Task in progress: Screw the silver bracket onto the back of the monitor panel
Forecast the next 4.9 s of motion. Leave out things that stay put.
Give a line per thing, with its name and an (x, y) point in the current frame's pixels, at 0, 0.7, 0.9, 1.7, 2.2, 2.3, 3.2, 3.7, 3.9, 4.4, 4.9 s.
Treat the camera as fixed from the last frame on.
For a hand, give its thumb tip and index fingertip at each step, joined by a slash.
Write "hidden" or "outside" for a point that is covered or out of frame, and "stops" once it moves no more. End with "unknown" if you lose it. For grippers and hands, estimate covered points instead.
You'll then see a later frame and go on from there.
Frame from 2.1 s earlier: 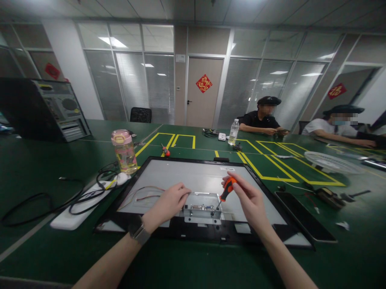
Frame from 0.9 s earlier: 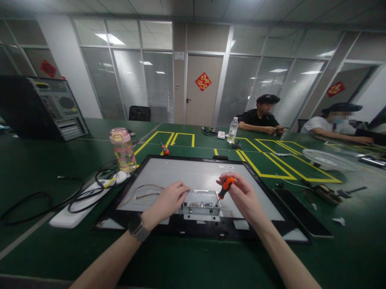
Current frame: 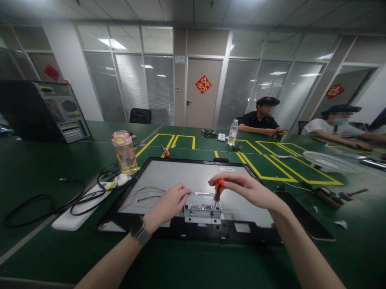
right hand: (223, 184)/(212, 183) (224, 182)/(221, 177) (227, 183)/(218, 175) (225, 182)/(218, 177) (222, 183)/(215, 175) (222, 183)/(215, 175) (222, 184)/(217, 183) (222, 184)/(215, 181) (221, 185)/(215, 183) (226, 182)/(217, 179) (223, 183)/(218, 178)

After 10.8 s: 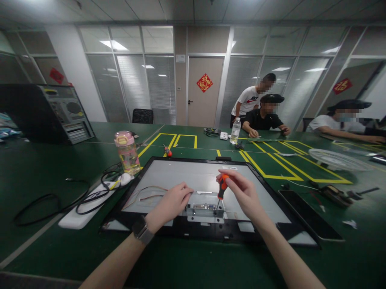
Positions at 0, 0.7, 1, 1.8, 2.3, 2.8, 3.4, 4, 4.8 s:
left hand: (190, 194)/(195, 193) (189, 194)/(195, 193) (190, 194)/(195, 194) (191, 207)/(193, 191) (190, 212)/(193, 192) stops

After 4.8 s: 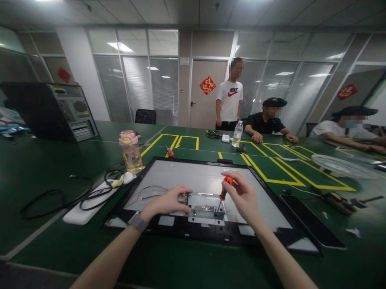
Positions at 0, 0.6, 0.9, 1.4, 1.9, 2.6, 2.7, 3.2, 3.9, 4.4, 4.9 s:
orange and black screwdriver: (224, 191) (222, 191) (224, 189) (213, 194) (213, 193) (210, 195) (217, 190) (232, 182) (227, 185) (215, 193) (213, 195)
left hand: (191, 213)/(194, 193) (191, 213)/(195, 192) (191, 213)/(195, 192) (192, 214)/(195, 192) (193, 214)/(197, 192) (194, 199)/(196, 192) (194, 199)/(195, 198) (198, 213)/(200, 218) (195, 212)/(192, 221) (192, 207)/(193, 213) (190, 197)/(193, 199)
right hand: (225, 182)/(222, 176) (222, 187)/(220, 173) (227, 182)/(231, 170) (217, 187)/(220, 177) (217, 188)/(221, 178) (217, 192)/(215, 179) (225, 186)/(226, 173) (242, 172)/(243, 167) (236, 175)/(238, 168) (222, 185)/(224, 175) (219, 187)/(221, 177)

